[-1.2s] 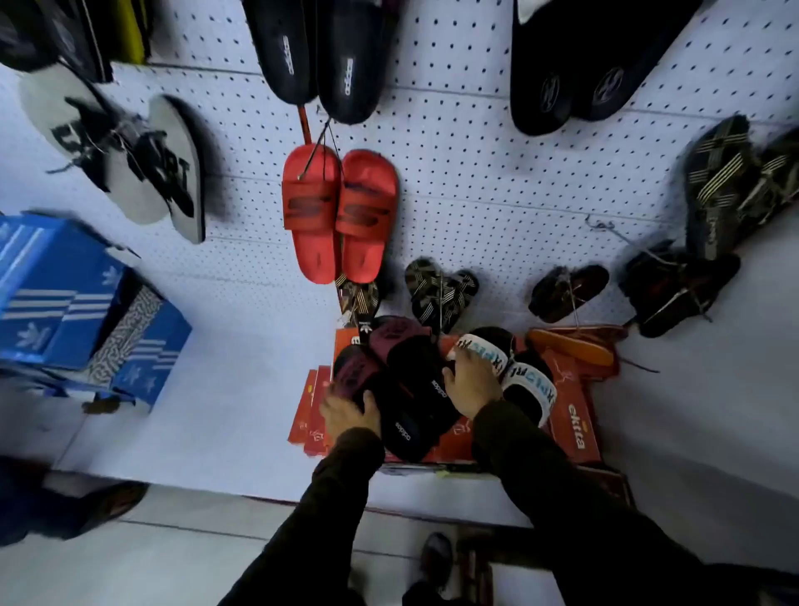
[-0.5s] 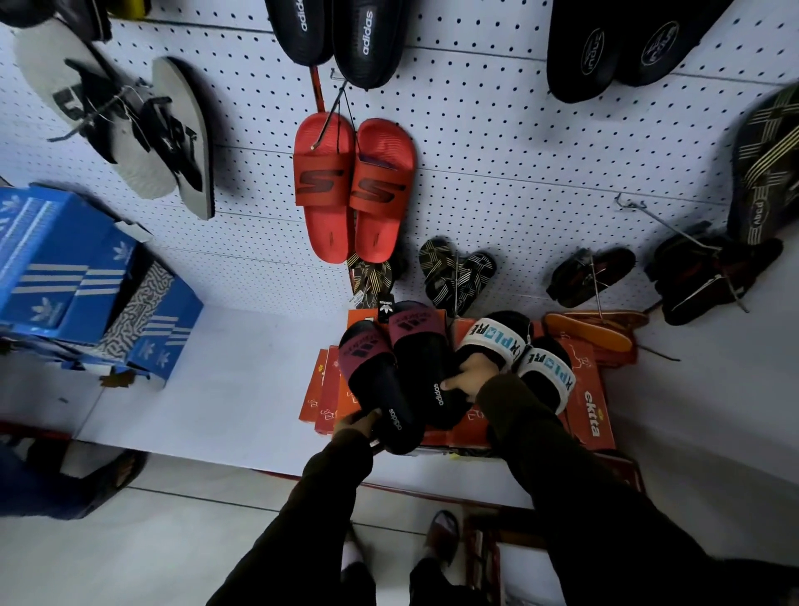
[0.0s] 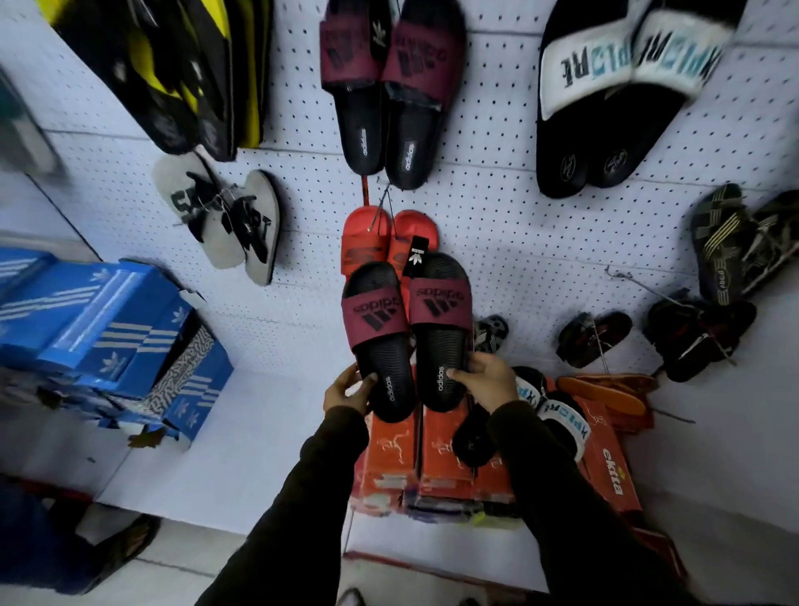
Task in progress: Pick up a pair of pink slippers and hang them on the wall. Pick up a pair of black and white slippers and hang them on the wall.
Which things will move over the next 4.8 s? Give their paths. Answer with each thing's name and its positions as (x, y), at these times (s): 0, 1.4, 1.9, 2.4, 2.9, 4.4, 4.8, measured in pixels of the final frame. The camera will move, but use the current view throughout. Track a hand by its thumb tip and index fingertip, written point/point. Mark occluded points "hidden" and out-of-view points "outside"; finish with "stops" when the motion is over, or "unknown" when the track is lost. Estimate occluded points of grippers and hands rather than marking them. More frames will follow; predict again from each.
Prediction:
pair of black slides with pink Adidas straps: (408, 331) (382, 105) (371, 114) stops
pair of black slides with white Explore straps: (531, 422) (531, 422) (531, 422) (532, 414) (534, 418) (654, 164) (737, 29)
left hand: (374, 378)/(363, 367) (325, 155)/(314, 141) (349, 231)/(334, 218) (445, 388)/(439, 379) (487, 428)/(467, 416) (539, 234)/(524, 214) (589, 125)/(572, 110)
right hand: (449, 377)/(452, 364) (422, 167)/(439, 152) (429, 241)/(446, 228) (527, 406)/(538, 406) (538, 471)/(548, 466) (664, 257)/(695, 220) (740, 150)/(766, 112)

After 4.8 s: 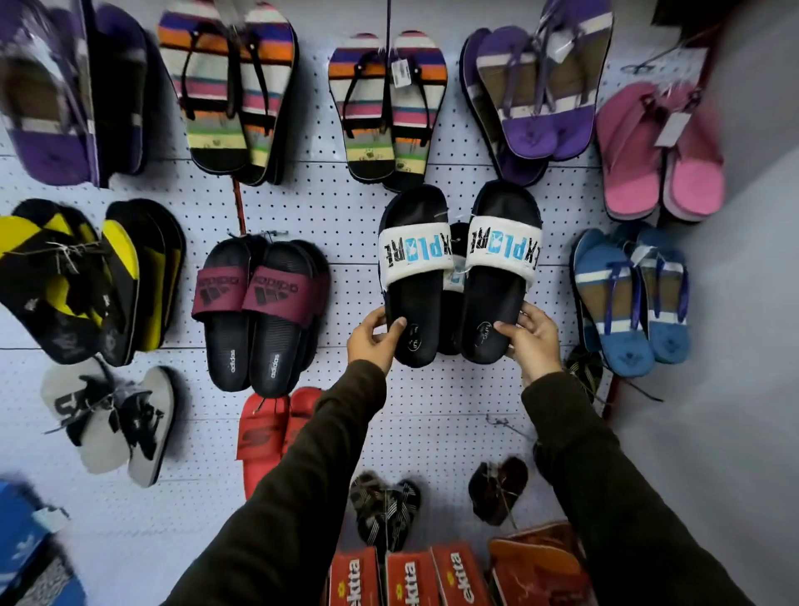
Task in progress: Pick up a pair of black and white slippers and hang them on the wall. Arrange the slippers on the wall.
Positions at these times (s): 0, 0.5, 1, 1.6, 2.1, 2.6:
pair of black slides with pink Adidas straps: (256, 310) (256, 310) (256, 310) (256, 310) (265, 312) (274, 308)
pair of black slides with white Explore straps: (459, 271) (448, 304) (443, 294) stops
left hand: (400, 322)/(392, 312) (407, 347)/(393, 332) (435, 319)/(428, 281) (384, 324)/(378, 286) (229, 328)/(217, 295) (242, 339)/(229, 300)
right hand: (497, 331)/(507, 307) (482, 353)/(496, 332) (461, 319)/(481, 278) (424, 327)/(439, 287) (264, 332)/(272, 291) (269, 334)/(275, 293)

